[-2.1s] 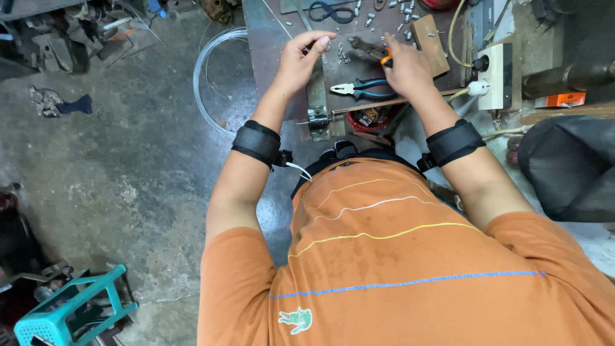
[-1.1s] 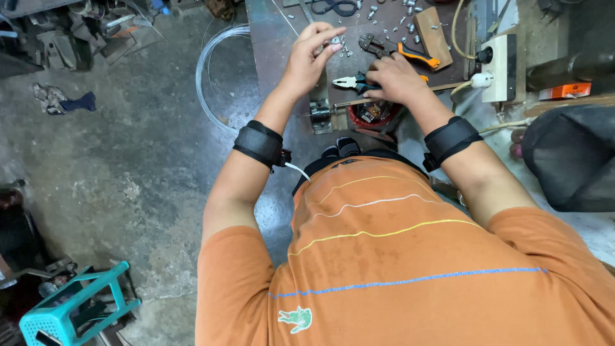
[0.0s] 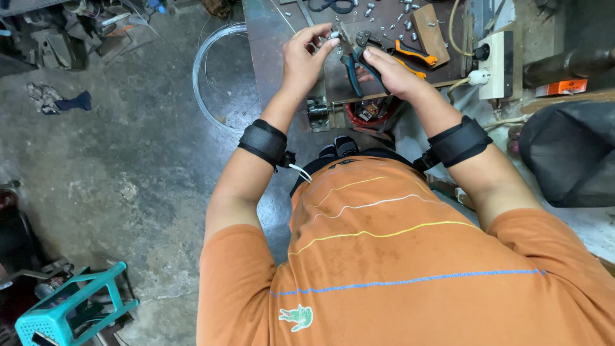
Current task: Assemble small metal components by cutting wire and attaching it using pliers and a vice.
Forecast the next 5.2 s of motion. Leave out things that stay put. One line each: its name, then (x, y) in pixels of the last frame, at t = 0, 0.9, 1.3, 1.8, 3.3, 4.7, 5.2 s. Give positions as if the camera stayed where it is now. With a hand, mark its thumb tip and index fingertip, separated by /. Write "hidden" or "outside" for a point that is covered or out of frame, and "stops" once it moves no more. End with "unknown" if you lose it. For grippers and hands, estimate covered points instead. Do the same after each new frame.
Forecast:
blue-handled combination pliers: (354, 58) (353, 60) (353, 60) (351, 58) (350, 58) (349, 70) (350, 72)
left hand: (336, 43)/(331, 28) (332, 49)/(333, 38) (332, 49)/(333, 38) (329, 43)/(328, 33) (330, 43)/(325, 33) (328, 52)/(330, 16) (330, 56)/(331, 16)
right hand: (366, 53)/(352, 58) (363, 50)/(347, 60) (361, 51)/(348, 63) (362, 51)/(348, 61) (357, 48)/(343, 59) (359, 66)/(349, 71) (362, 65)/(348, 74)

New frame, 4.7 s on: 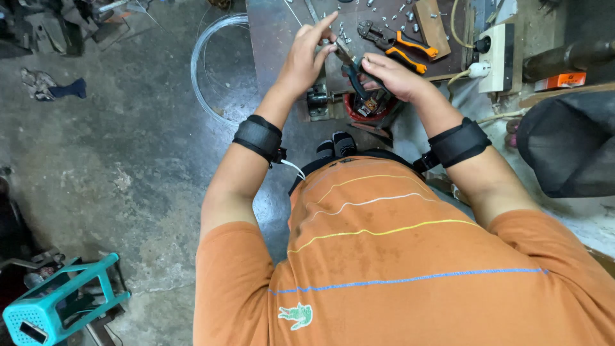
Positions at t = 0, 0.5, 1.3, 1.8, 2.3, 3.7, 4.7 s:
blue-handled combination pliers: (353, 66) (358, 66) (365, 49) (365, 47) (362, 47) (372, 36) (361, 74)
thin steel wire: (296, 17) (297, 19) (301, 22) (303, 24) (302, 24) (304, 25) (305, 30)
left hand: (332, 48)/(335, 11) (334, 52)/(336, 11) (346, 65)/(339, 40) (344, 67)/(339, 41) (342, 64)/(335, 43) (337, 59)/(323, 42) (340, 66)/(332, 57)
right hand: (363, 62)/(353, 68) (366, 62)/(352, 71) (371, 65)/(369, 28) (380, 53)/(380, 21) (372, 61)/(372, 28) (391, 48)/(385, 16) (358, 70)/(356, 55)

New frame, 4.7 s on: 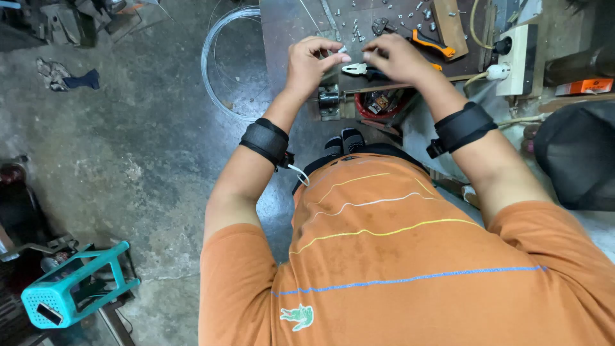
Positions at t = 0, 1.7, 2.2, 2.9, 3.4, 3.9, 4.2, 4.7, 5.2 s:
blue-handled combination pliers: (369, 71) (369, 45) stops
thin steel wire: (312, 20) (253, 57) outside (285, 52) (321, 77) (320, 71) (323, 69) (326, 73) (321, 73)
metal crank handle of the winding jig: (347, 97) (347, 97) (344, 81) (357, 65) (349, 56) (349, 55) (352, 54) (355, 56) (353, 68)
left hand: (347, 58)/(340, 48) (294, 68)/(299, 58) outside (264, 24)/(275, 27) (319, 77)/(331, 95) (321, 70)/(323, 82) (326, 70)/(329, 80) (327, 75)/(329, 80) (324, 73)/(326, 75)
right hand: (366, 62)/(365, 47) (375, 14)/(378, 1) (352, 81)/(354, 77) (363, 60)/(365, 60) (362, 48)/(364, 48) (362, 44)/(364, 43) (364, 39)/(366, 39) (366, 40)/(368, 39) (361, 70)/(363, 66)

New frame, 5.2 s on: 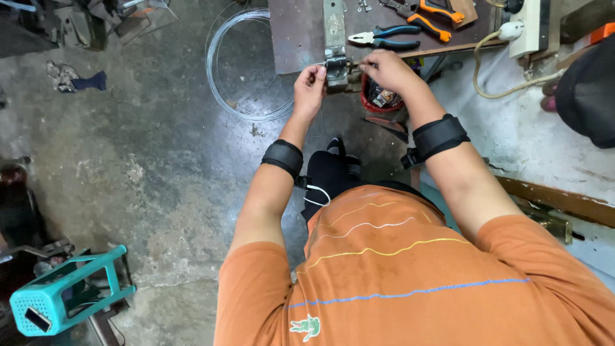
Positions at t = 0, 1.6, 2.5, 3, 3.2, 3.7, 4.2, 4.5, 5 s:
thin steel wire: (321, 67) (324, 62) (312, 57) (311, 56) (313, 59) stops
metal crank handle of the winding jig: (354, 63) hidden (343, 59) (341, 72) (343, 73) (347, 67) (346, 37) (343, 76) (346, 76)
left hand: (324, 68)/(326, 69) (327, 63)/(330, 64) (311, 60)/(315, 59) (310, 61)/(317, 65) (312, 60)/(319, 66) (314, 63)/(320, 73) (316, 63)/(321, 69) (313, 64)/(319, 71) (312, 67)/(319, 72)

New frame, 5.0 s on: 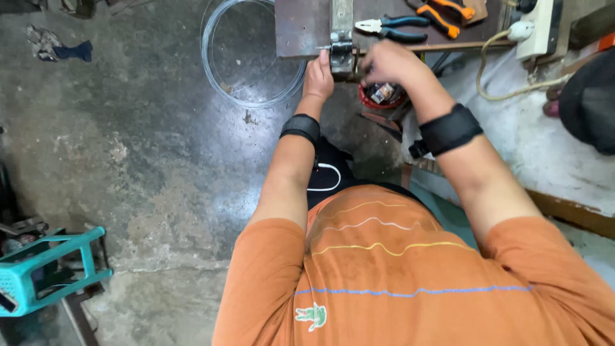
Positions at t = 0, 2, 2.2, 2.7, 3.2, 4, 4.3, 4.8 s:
metal crank handle of the winding jig: (359, 63) hidden (364, 57) (367, 17) (361, 51) (363, 59) (367, 32) (363, 65)

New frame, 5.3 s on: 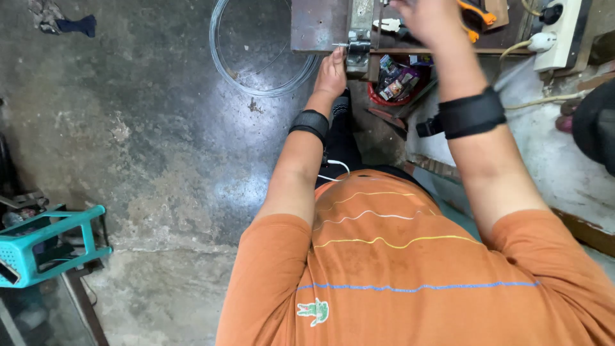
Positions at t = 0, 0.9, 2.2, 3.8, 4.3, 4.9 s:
metal crank handle of the winding jig: (380, 23) (377, 62) (375, 49) (376, 68) stops
left hand: (339, 46)/(346, 50) (338, 50)/(344, 50) (338, 51)/(340, 45) (340, 50)/(341, 42) stops
right hand: (390, 12)/(398, 5) (383, 74)/(380, 53) (389, 46)/(386, 37) (386, 93)/(383, 87) (382, 88)/(381, 71) (381, 84)/(382, 70)

